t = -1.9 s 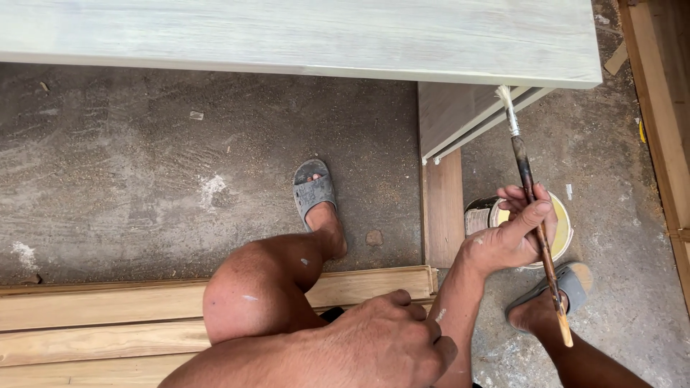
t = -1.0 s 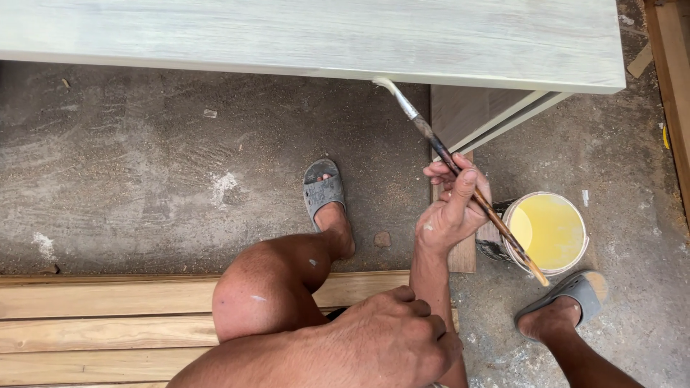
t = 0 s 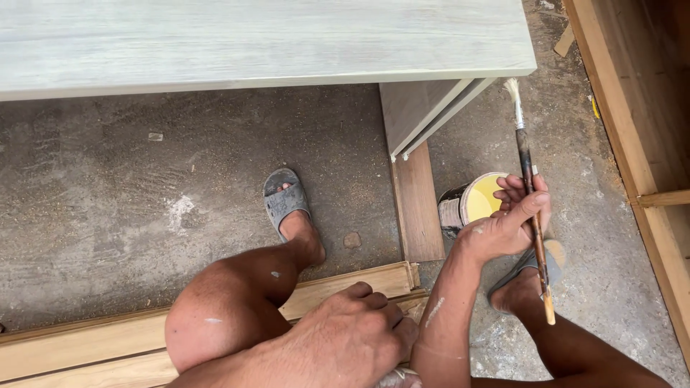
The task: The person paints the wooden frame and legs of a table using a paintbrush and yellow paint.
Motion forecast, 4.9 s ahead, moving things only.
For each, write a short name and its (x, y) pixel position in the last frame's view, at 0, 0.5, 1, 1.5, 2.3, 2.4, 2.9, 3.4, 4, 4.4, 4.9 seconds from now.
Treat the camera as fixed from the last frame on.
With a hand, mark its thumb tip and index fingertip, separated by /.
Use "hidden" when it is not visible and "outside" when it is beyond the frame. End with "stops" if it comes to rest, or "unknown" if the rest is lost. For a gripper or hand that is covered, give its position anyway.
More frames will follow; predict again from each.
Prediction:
long-handled paintbrush: (532, 202) (469, 193) (550, 197) (516, 200) (467, 196) (455, 199) (489, 180) (512, 179) (570, 190) (521, 235) (512, 232)
left hand: (404, 374)/(390, 343) (408, 376)/(385, 341) (413, 377)/(387, 333) (408, 364)/(387, 329) (407, 367)/(394, 327) (408, 367)/(393, 329) (405, 360)/(389, 326) (407, 366)/(385, 328) (406, 365)/(384, 327) (406, 355)/(386, 316) (399, 339)/(380, 298)
right hand: (542, 199)/(534, 179) (489, 194)/(471, 178) (566, 195)/(550, 177) (523, 190)/(513, 180) (473, 199)/(478, 187) (446, 195)/(455, 182) (473, 170)/(482, 159) (508, 173)/(514, 163) (560, 178)/(569, 169) (543, 244)/(525, 239) (528, 250)/(500, 245)

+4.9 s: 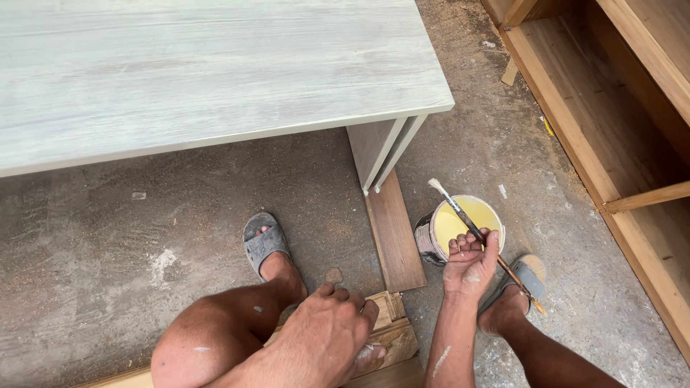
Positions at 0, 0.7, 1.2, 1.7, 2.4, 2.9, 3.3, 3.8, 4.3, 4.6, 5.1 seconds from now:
long-handled paintbrush: (486, 246) (452, 230) (452, 229) (457, 246) (306, 229) (356, 224) (300, 230) (417, 229) (418, 213) (475, 223) (493, 202)
left hand: (382, 356)/(362, 319) (368, 330)/(350, 311) (371, 332)/(354, 316) (370, 343)/(352, 325) (395, 364)/(404, 334) (391, 356)/(401, 330) (399, 358)/(405, 329) (396, 354)/(396, 338) (411, 361)/(402, 325) (396, 354)/(400, 325) (405, 354)/(399, 320)
right hand: (502, 261)/(478, 260) (464, 225)/(454, 229) (464, 225)/(455, 221) (458, 231)/(451, 233) (243, 206)/(246, 189) (303, 186)/(307, 172) (243, 206)/(247, 189) (380, 185)/(387, 175) (377, 178)/(381, 167) (447, 177)/(452, 171) (452, 164)/(456, 155)

